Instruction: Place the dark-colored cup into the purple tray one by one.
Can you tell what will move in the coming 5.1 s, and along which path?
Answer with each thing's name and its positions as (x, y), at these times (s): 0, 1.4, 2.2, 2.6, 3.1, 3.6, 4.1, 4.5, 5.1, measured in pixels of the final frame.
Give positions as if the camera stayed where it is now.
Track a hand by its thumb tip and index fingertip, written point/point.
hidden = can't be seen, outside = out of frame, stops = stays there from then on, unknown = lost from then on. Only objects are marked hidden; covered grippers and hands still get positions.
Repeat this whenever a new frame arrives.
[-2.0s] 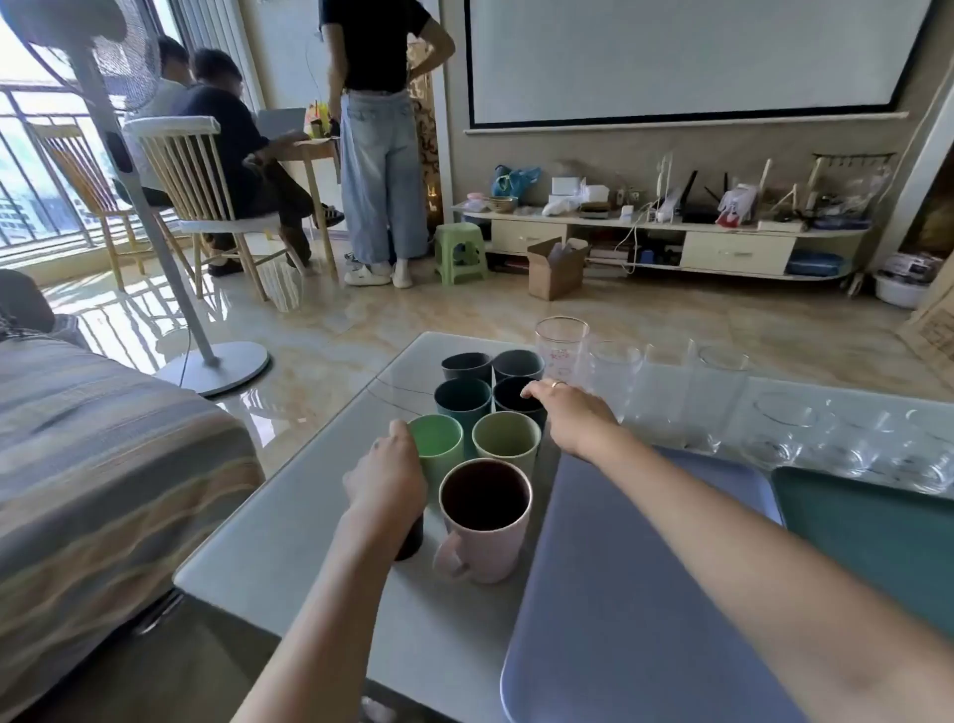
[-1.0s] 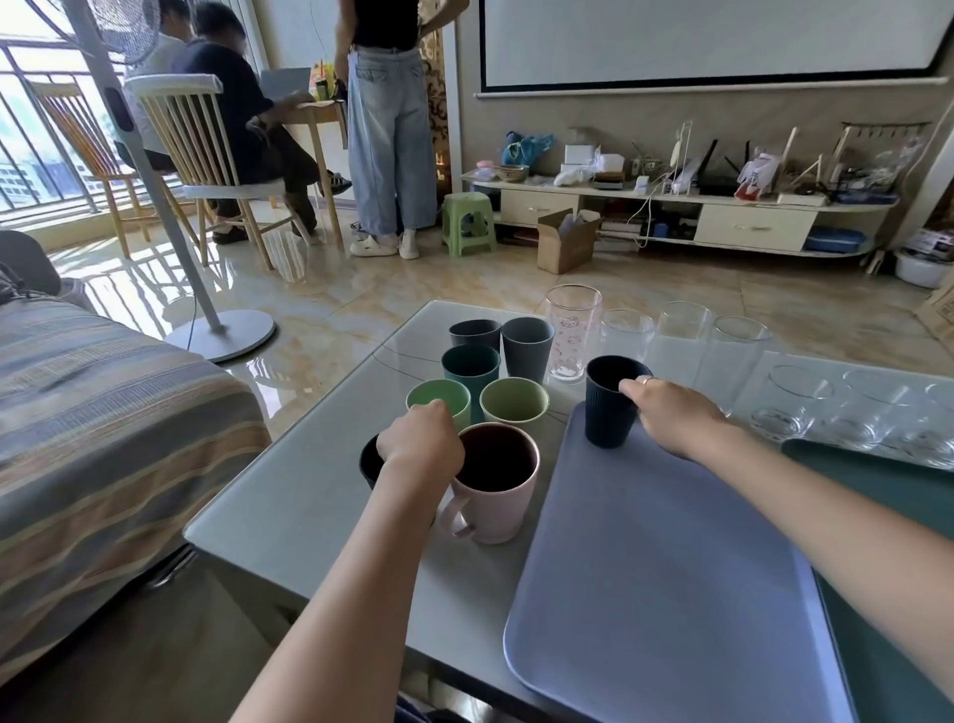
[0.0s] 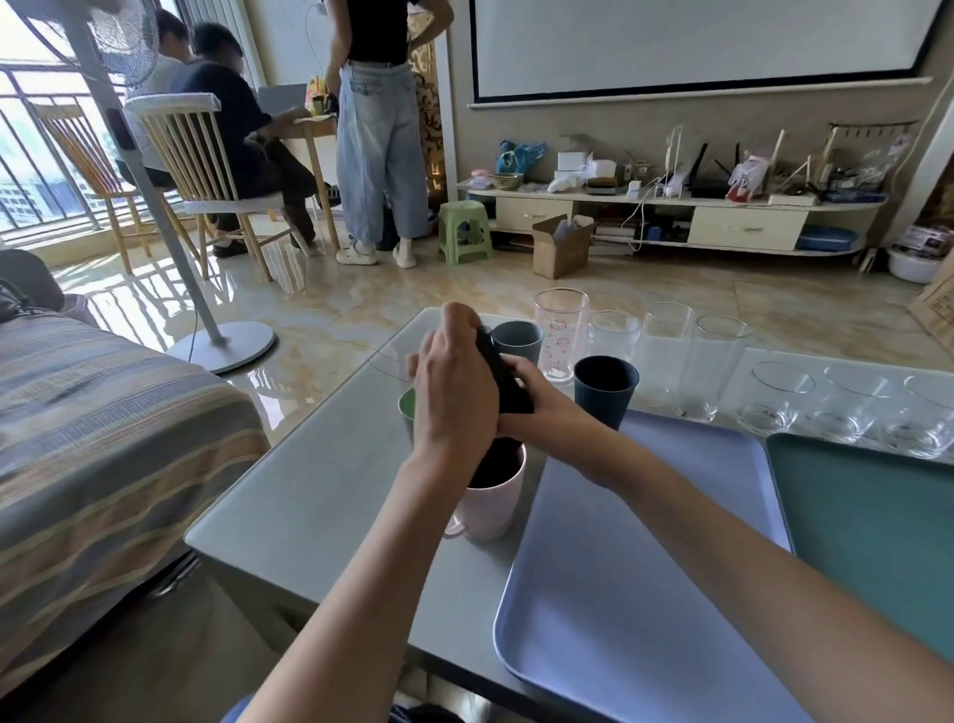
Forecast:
black cup: (504, 382) (598, 441) (604, 421) stops
pale olive green cup: hidden (522, 403) (654, 497) (616, 514) (580, 491) (582, 494) (581, 494) (586, 484) (586, 484)
bright green cup: (408, 408) (408, 408) (408, 408) (408, 408) (408, 408) (437, 414) (435, 359) (561, 392) (569, 577)
left hand: (456, 338)/(470, 324) (523, 406)/(518, 410) (688, 468)/(655, 489) (585, 428)/(604, 416) (583, 418)/(591, 414) (414, 418)/(430, 400) (430, 365)/(432, 365) (570, 378)/(572, 341) (526, 453)/(560, 447)
right hand: (479, 424)/(483, 359) (603, 498)/(629, 437) (623, 535)/(641, 459) (607, 564)/(617, 475) (573, 537)/(587, 459) (597, 534)/(592, 448) (591, 532)/(580, 439) (568, 463)/(594, 370) (567, 653)/(579, 545)

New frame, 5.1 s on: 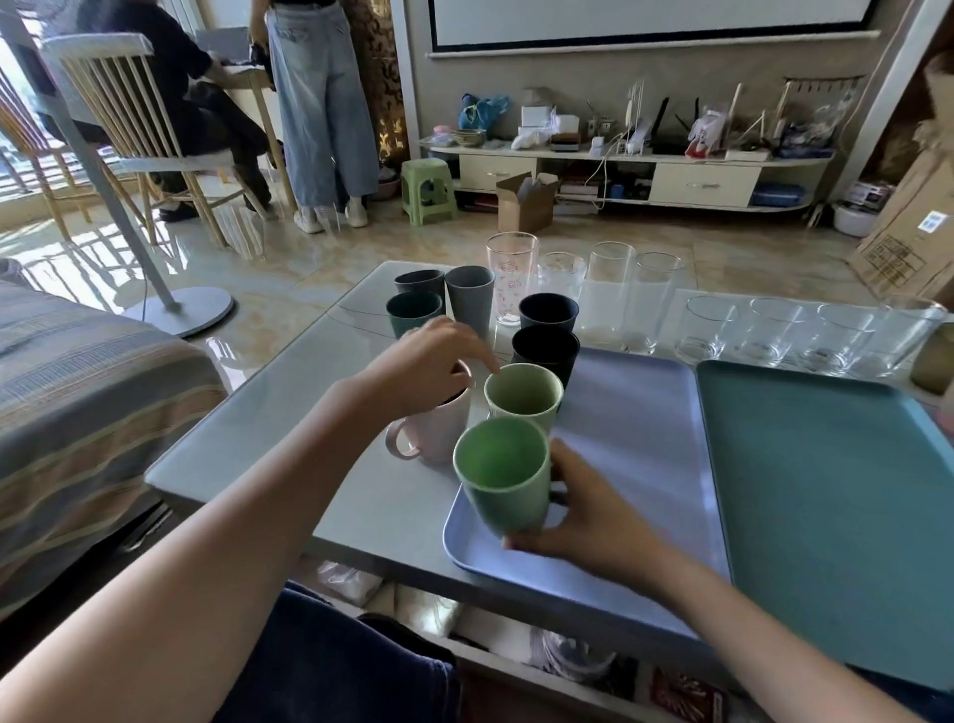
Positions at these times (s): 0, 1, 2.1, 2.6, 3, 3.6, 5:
light grey-blue cup: (470, 297) (470, 297) (465, 300) (462, 279) (548, 217) (614, 336) (629, 317)
teal cup: (413, 312) (413, 312) (421, 330) (419, 305) (505, 248) (563, 292) (630, 399)
dark grey cup: (420, 282) (420, 282) (425, 278) (410, 244) (463, 167) (525, 213) (590, 275)
left hand: (468, 374)/(499, 368) (500, 404)/(506, 396) (410, 287)/(421, 266) (408, 259)/(411, 267) (454, 208)/(466, 202) (516, 254)/(529, 250) (590, 278)/(580, 298)
right hand: (501, 537)/(512, 447) (492, 545)/(505, 448) (482, 296)/(466, 281) (488, 275)/(476, 284) (578, 221)/(556, 234) (638, 336)/(635, 343) (639, 441)/(648, 392)

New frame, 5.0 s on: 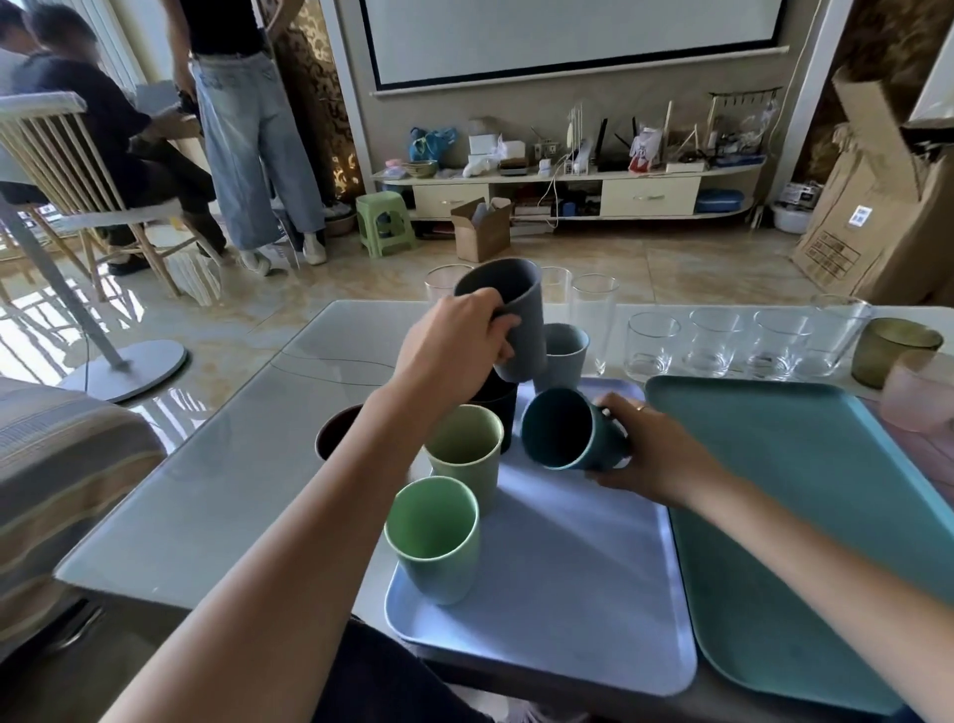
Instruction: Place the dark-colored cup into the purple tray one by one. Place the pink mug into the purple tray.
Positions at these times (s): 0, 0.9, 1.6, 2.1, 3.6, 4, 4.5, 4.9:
teal cup: (572, 431) (552, 405) (550, 387) stops
dark grey cup: (508, 313) (463, 308) (582, 411) (539, 480) (559, 534) stops
pink mug: (340, 435) (340, 435) (340, 435) (340, 435) (343, 384) (518, 383) (590, 486) (545, 567)
left hand: (510, 315)/(500, 338) (484, 303)/(473, 325) (564, 378)/(563, 383) (477, 460)/(476, 456) (291, 369)/(303, 372) (446, 355)/(470, 332) (534, 415)/(540, 416) (506, 463)/(544, 446)
right hand: (585, 474)/(591, 421) (544, 455)/(568, 397) (567, 438)/(594, 380) (538, 520)/(559, 460) (583, 462)/(569, 402) (579, 405)/(533, 451) (601, 562)/(613, 618) (598, 622)/(624, 673)

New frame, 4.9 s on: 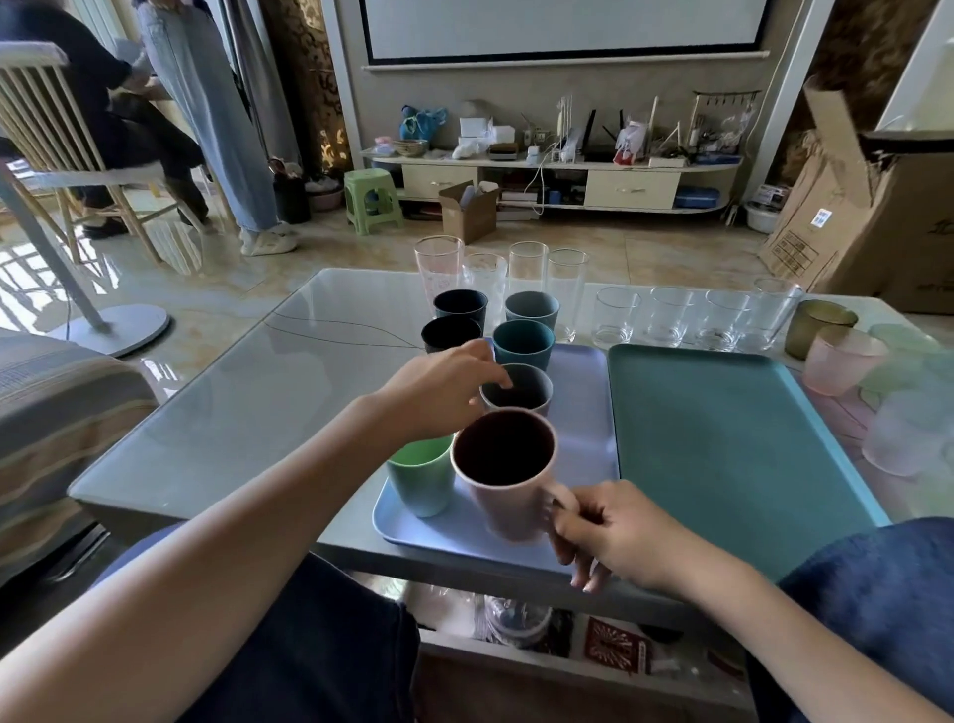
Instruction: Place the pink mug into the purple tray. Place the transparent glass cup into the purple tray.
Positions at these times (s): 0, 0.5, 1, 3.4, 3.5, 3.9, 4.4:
left hand: (480, 394)/(512, 383) (497, 389)/(499, 395) (502, 385)/(501, 397) unknown
right hand: (547, 513)/(564, 546) (533, 503)/(539, 537) (528, 502)/(529, 530) (567, 306)/(591, 272) (562, 290)/(590, 267) (510, 272)/(534, 220) (508, 272)/(526, 232)

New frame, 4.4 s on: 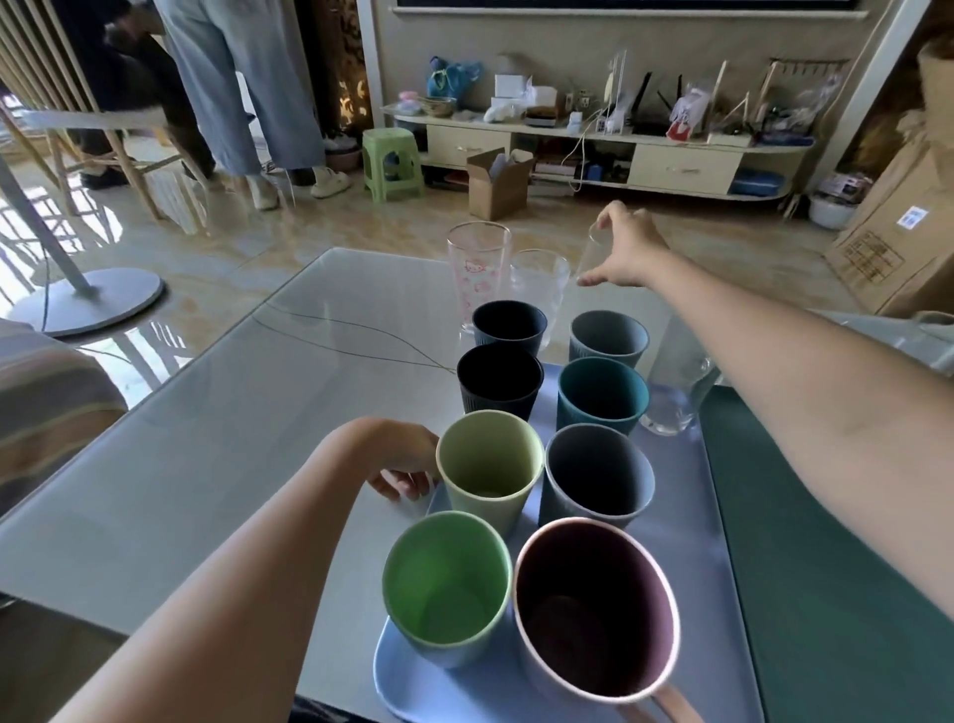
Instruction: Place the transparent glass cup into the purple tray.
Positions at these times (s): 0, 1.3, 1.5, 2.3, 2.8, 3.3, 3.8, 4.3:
tall clear glass: (598, 264) (695, 435) (694, 436) hidden hidden hidden (707, 411) (707, 411)
short textured clear glass: (537, 283) (537, 283) (537, 283) (537, 283) (534, 289) (526, 277) (543, 233) (659, 198)
clear glass with pink print: (479, 268) (479, 268) (479, 268) (486, 274) (479, 284) (479, 286) (454, 239) (482, 213)
left hand: (440, 474)/(440, 485) (424, 472)/(421, 476) (426, 465)/(422, 470) (491, 281)/(495, 199) (500, 288)/(511, 231) (504, 299)/(506, 244) (483, 254)/(485, 187) (528, 232)/(535, 134)
right hand: (575, 280)/(601, 226) (670, 437)/(671, 343) (664, 440)/(677, 343) (501, 294)/(538, 232) (503, 279)/(530, 232) (498, 300)/(530, 242) (505, 241)/(542, 178) (590, 198)/(641, 104)

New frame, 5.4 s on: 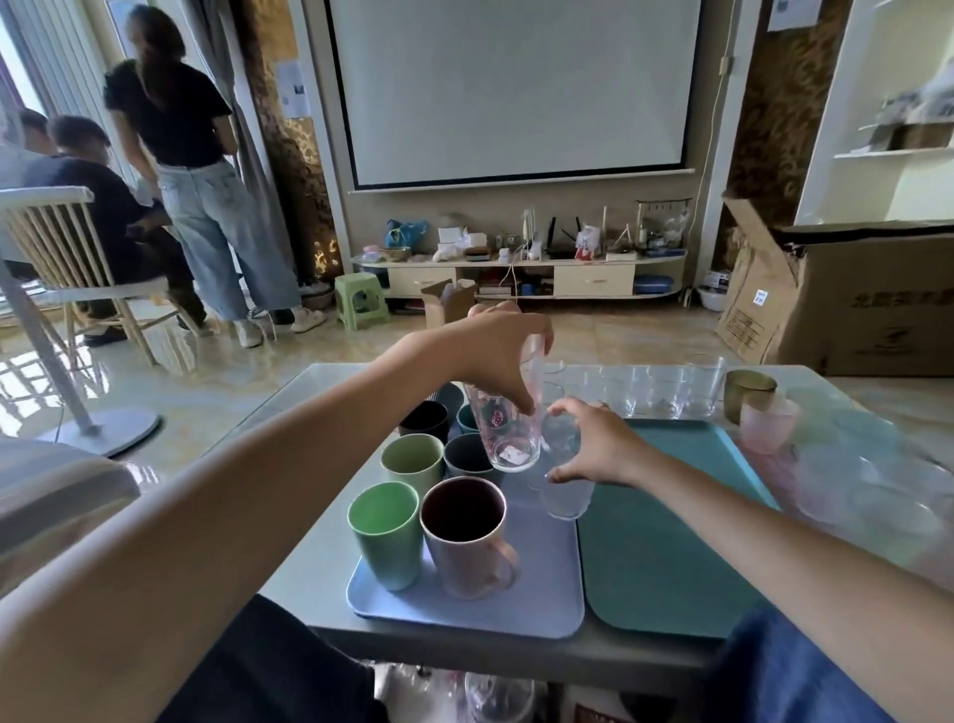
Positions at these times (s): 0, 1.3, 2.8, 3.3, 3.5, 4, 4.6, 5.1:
navy ribbed cup: (447, 397) (447, 397) (447, 397) (447, 397) (442, 395) (419, 391) (428, 395) (428, 395)
short textured clear glass: (566, 467) (536, 454) stops
clear glass with pink print: (507, 405) (574, 478) (542, 505) stops
left hand: (539, 410)/(553, 346) (587, 435)/(553, 405) (441, 466)/(466, 485) (383, 395)/(401, 392) (393, 402)/(408, 400) (414, 400)/(410, 415) (389, 429)/(393, 437) (380, 527)/(376, 526)
right hand: (541, 482)/(547, 409) (544, 532)/(574, 461) (551, 416)/(556, 406) (425, 360)/(429, 351) (418, 383)/(441, 376) (414, 402)/(419, 393) (475, 332)/(478, 357) (577, 571)/(596, 608)

